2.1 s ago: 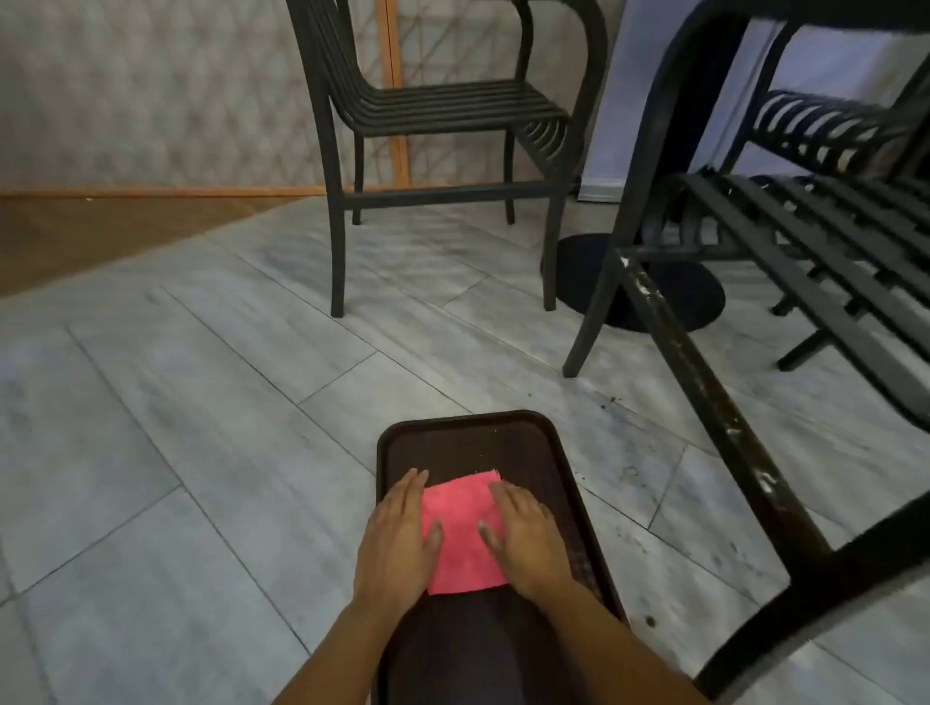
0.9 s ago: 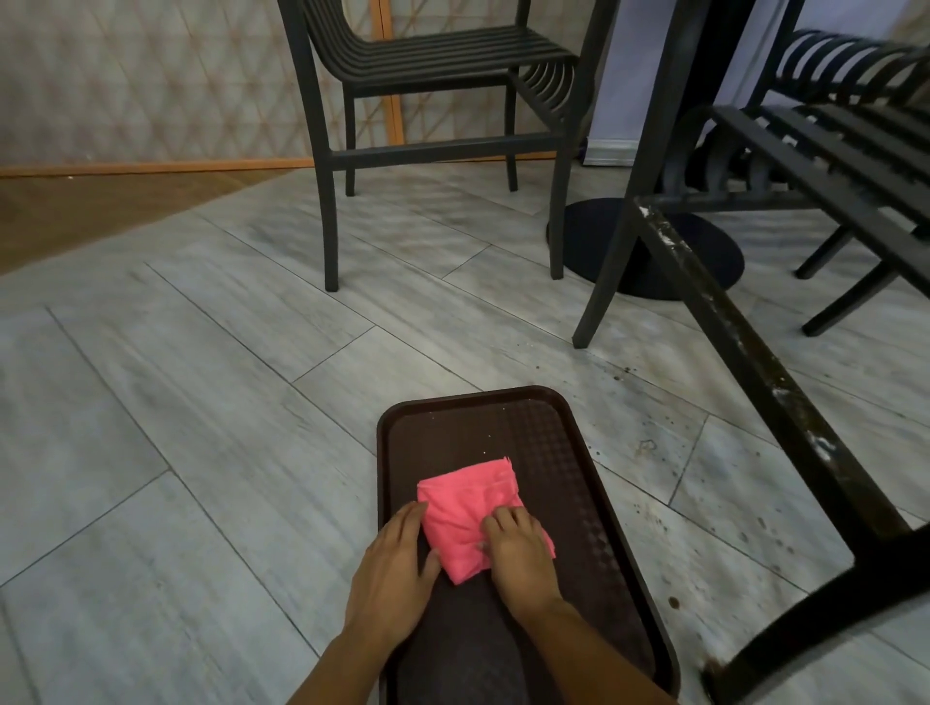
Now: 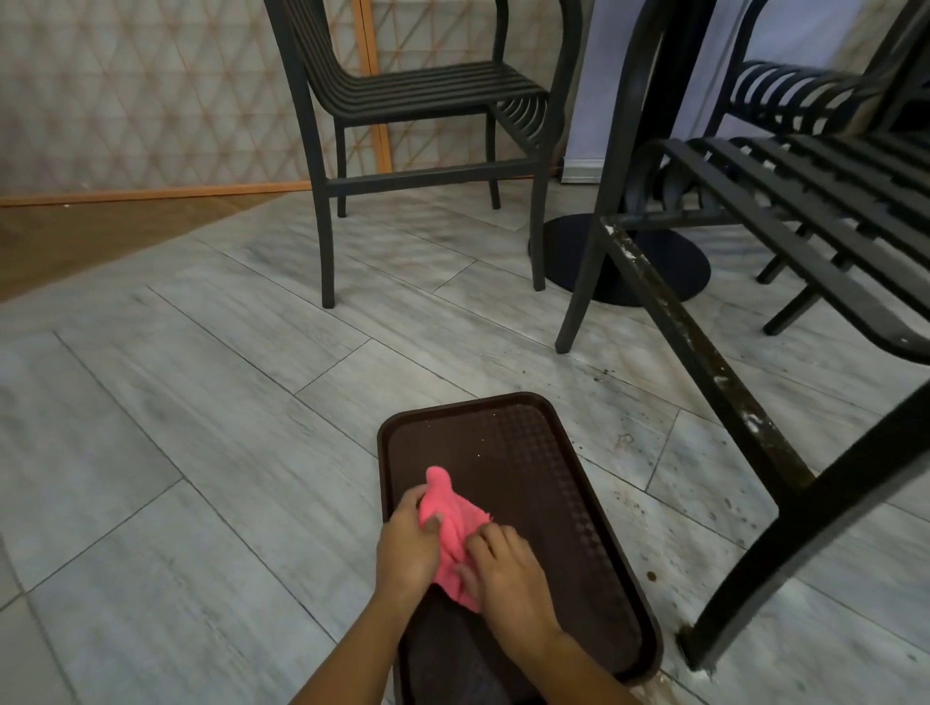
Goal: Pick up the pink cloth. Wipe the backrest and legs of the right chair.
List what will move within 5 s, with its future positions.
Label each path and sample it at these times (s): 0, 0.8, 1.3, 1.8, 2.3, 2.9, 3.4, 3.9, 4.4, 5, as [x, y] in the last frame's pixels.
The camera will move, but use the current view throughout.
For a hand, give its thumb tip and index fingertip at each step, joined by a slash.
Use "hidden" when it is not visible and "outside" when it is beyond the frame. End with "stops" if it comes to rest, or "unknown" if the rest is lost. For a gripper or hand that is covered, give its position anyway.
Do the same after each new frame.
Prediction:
pink cloth: [453, 533] [534, 511] outside hidden hidden hidden hidden hidden hidden outside
left hand: [433, 511]/[433, 485] [534, 448]/[546, 457] outside unknown
right hand: [450, 597]/[462, 571] [538, 512]/[538, 434] [923, 546]/outside unknown

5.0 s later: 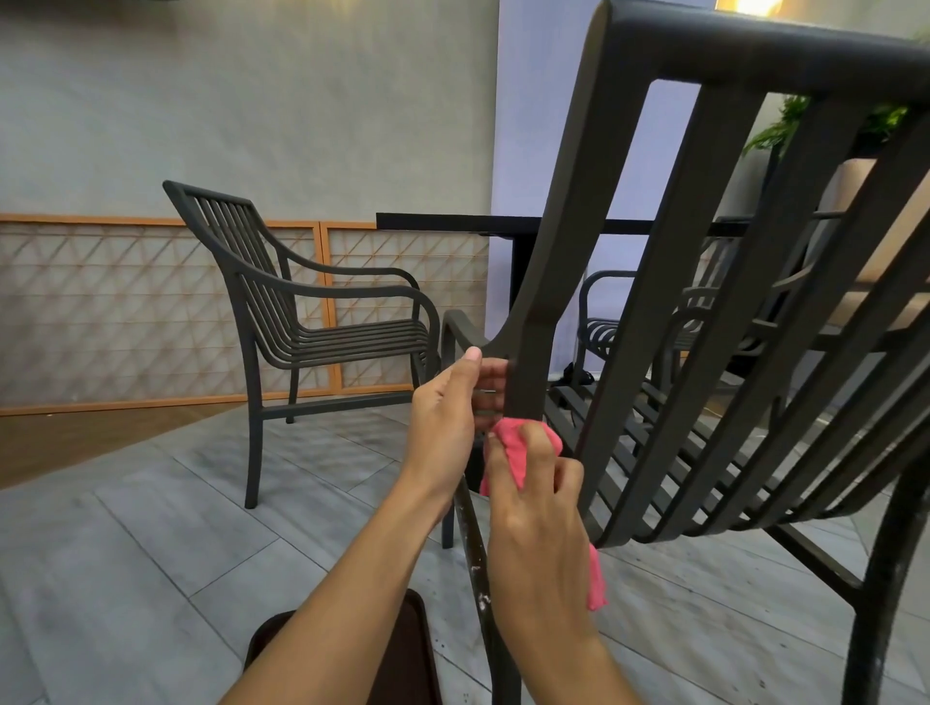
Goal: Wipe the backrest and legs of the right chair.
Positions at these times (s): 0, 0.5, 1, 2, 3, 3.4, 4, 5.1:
pink cloth: [523, 462] [530, 504] [523, 498] [517, 550] [513, 584] [515, 595] [513, 546] [511, 632]
left hand: [474, 348]/[521, 370] [523, 405]/[524, 386] [524, 423]/[523, 405] [536, 436]/[523, 409] [528, 471]/[518, 448] [524, 477]/[514, 453] [503, 483]/[509, 482] [503, 483]/[510, 484]
right hand: [514, 516]/[502, 442] [543, 500]/[527, 446] [532, 476]/[540, 429] [523, 535]/[521, 495] [516, 576]/[510, 542] [516, 602]/[512, 557] [519, 535]/[513, 500] [517, 637]/[507, 597]

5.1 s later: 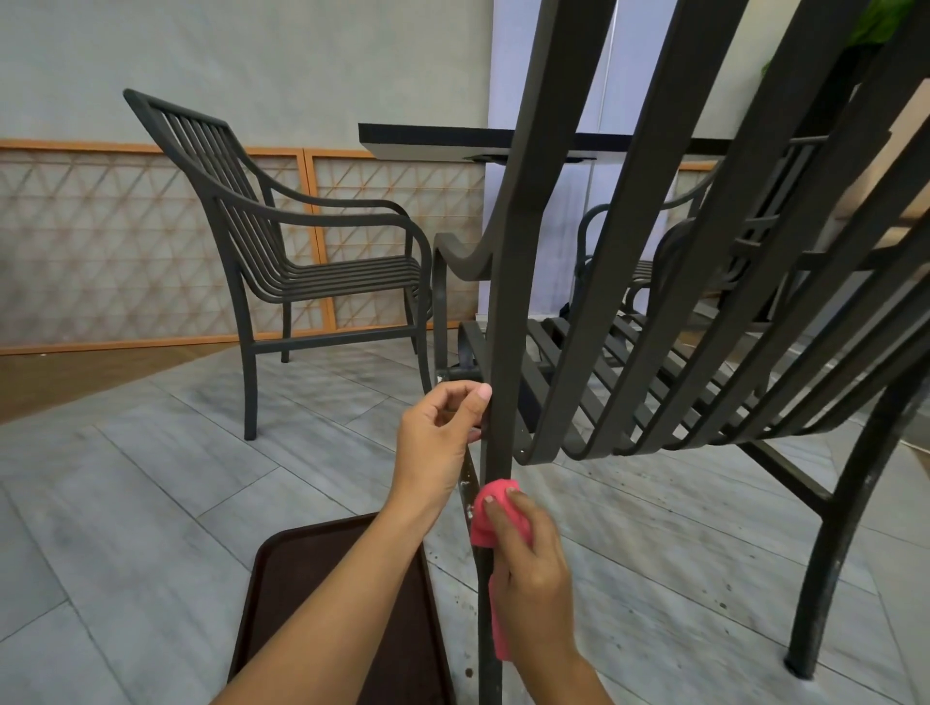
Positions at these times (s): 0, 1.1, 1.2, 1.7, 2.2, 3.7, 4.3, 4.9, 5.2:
pink cloth: [494, 531] [495, 493] [496, 506] [496, 524] [503, 540] [504, 587] [498, 549] [493, 587] [494, 593]
left hand: [487, 389]/[494, 391] [506, 416]/[492, 400] [505, 431]/[491, 410] [505, 448]/[488, 424] [500, 468]/[491, 444] [499, 477]/[488, 456] [496, 483]/[486, 466] [495, 484]/[487, 470] [495, 503]/[485, 479]
right hand: [500, 535]/[491, 500] [496, 474]/[498, 451] [497, 485]/[498, 467] [500, 505]/[496, 488] [519, 546]/[522, 492] [515, 575]/[512, 532] [478, 574]/[473, 514] [486, 628]/[472, 557] [480, 630]/[466, 570]

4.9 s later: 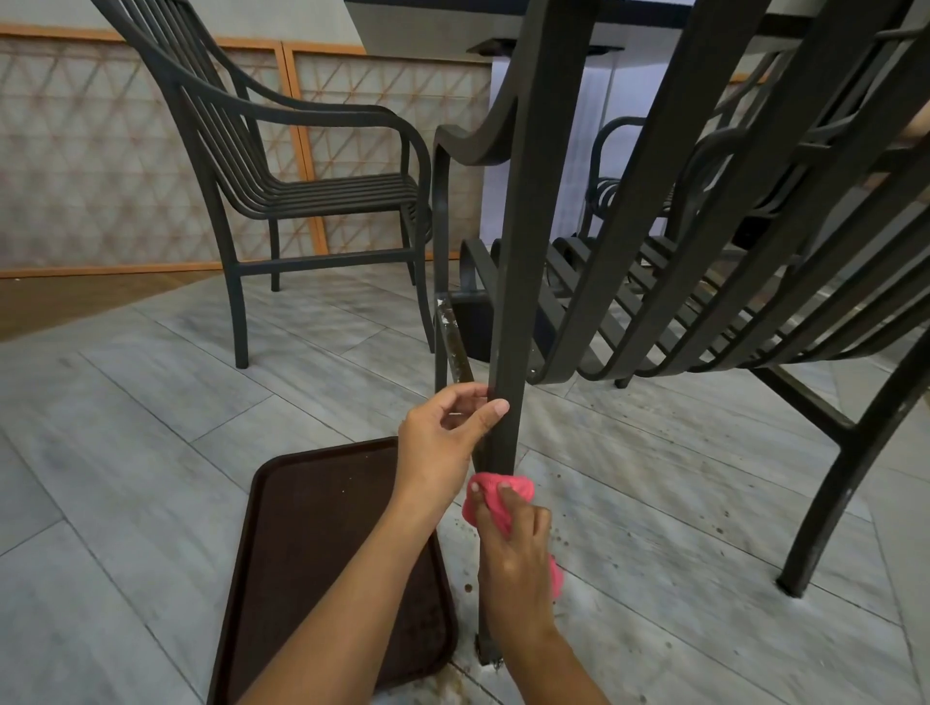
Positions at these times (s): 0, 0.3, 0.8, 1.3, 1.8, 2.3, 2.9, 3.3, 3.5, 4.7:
pink cloth: [498, 509] [499, 515] [507, 531] [493, 541] [492, 569] [510, 591] [493, 585] [489, 599] [490, 612] [489, 608]
left hand: [506, 400]/[496, 385] [504, 422]/[494, 395] [497, 465]/[490, 433] [501, 466]/[490, 436] [499, 466]/[489, 438] [495, 470]/[481, 442] [499, 516]/[484, 508] [501, 518]/[489, 513] [499, 517]/[488, 514] [490, 521]/[485, 509]
right hand: [490, 548]/[476, 479] [483, 550]/[470, 491] [525, 516]/[532, 473] [499, 529]/[508, 488] [506, 557]/[503, 518] [522, 562]/[518, 526] [505, 540]/[512, 516] [505, 557]/[510, 535] [507, 569]/[511, 547] [496, 556]/[509, 537]

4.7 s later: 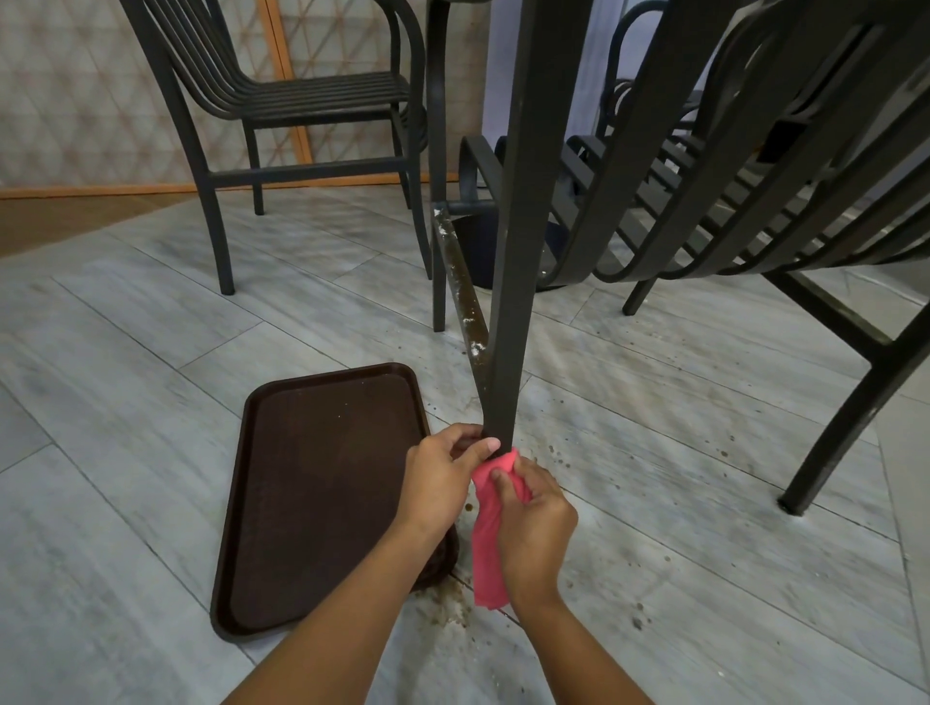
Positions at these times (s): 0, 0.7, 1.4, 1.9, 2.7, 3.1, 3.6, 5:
pink cloth: [491, 523] [491, 558] [507, 540] [483, 535] [483, 565] [486, 573] [504, 551] [504, 540]
left hand: [493, 438]/[487, 427] [496, 439]/[493, 432] [479, 451]/[474, 442] [500, 473]/[497, 449] [498, 472]/[494, 449] [469, 484]/[468, 483] [502, 546]/[485, 511] [501, 529]/[486, 511]
right hand: [499, 473]/[512, 455] [494, 503]/[493, 493] [503, 530]/[498, 495] [501, 500]/[509, 476] [501, 528]/[499, 511] [502, 530]/[510, 517] [526, 512]/[517, 506] [486, 436]/[503, 406]

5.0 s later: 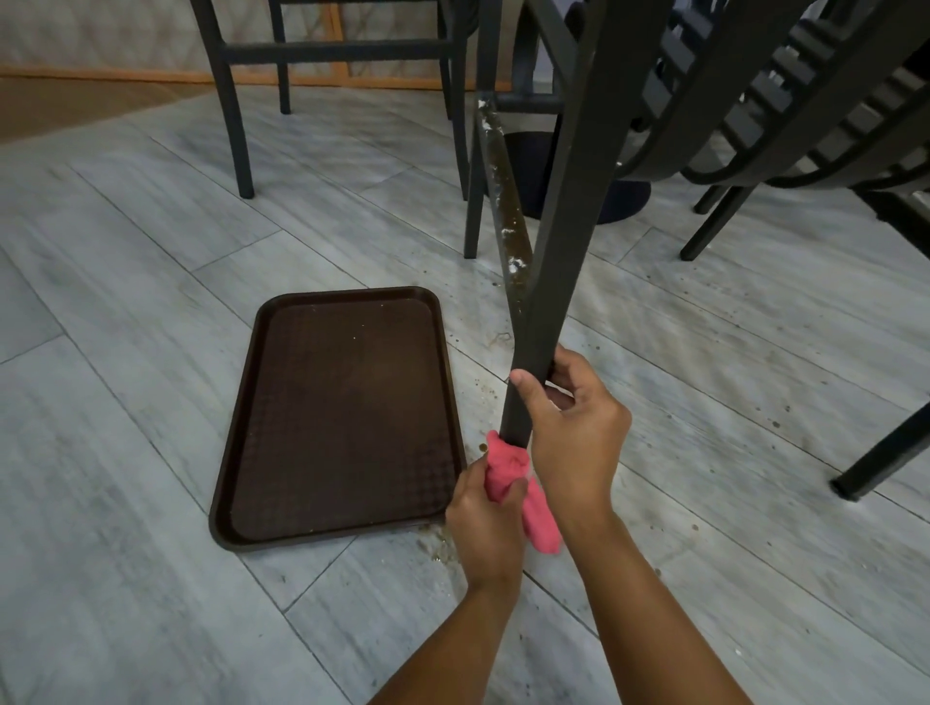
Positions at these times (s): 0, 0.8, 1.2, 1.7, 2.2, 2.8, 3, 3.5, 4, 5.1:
pink cloth: [519, 487] [505, 519] [502, 519] [511, 525] [511, 542] [502, 535] [498, 523] [535, 528] [494, 510] [503, 550]
left hand: [517, 474]/[502, 454] [504, 494]/[487, 469] [487, 469]/[463, 437] [510, 480]/[491, 451] [506, 499]/[491, 473] [509, 489]/[487, 506] [505, 493]/[491, 502] [516, 439]/[490, 408] [520, 442]/[513, 415] [519, 446]/[509, 415]
right hand: [514, 370]/[539, 337] [515, 368]/[535, 339] [515, 368]/[532, 341] [516, 366]/[535, 339] [514, 366]/[532, 338] [501, 558]/[493, 488] [495, 540]/[496, 472] [550, 499]/[562, 447] [519, 465]/[528, 443] [534, 504]/[551, 473]

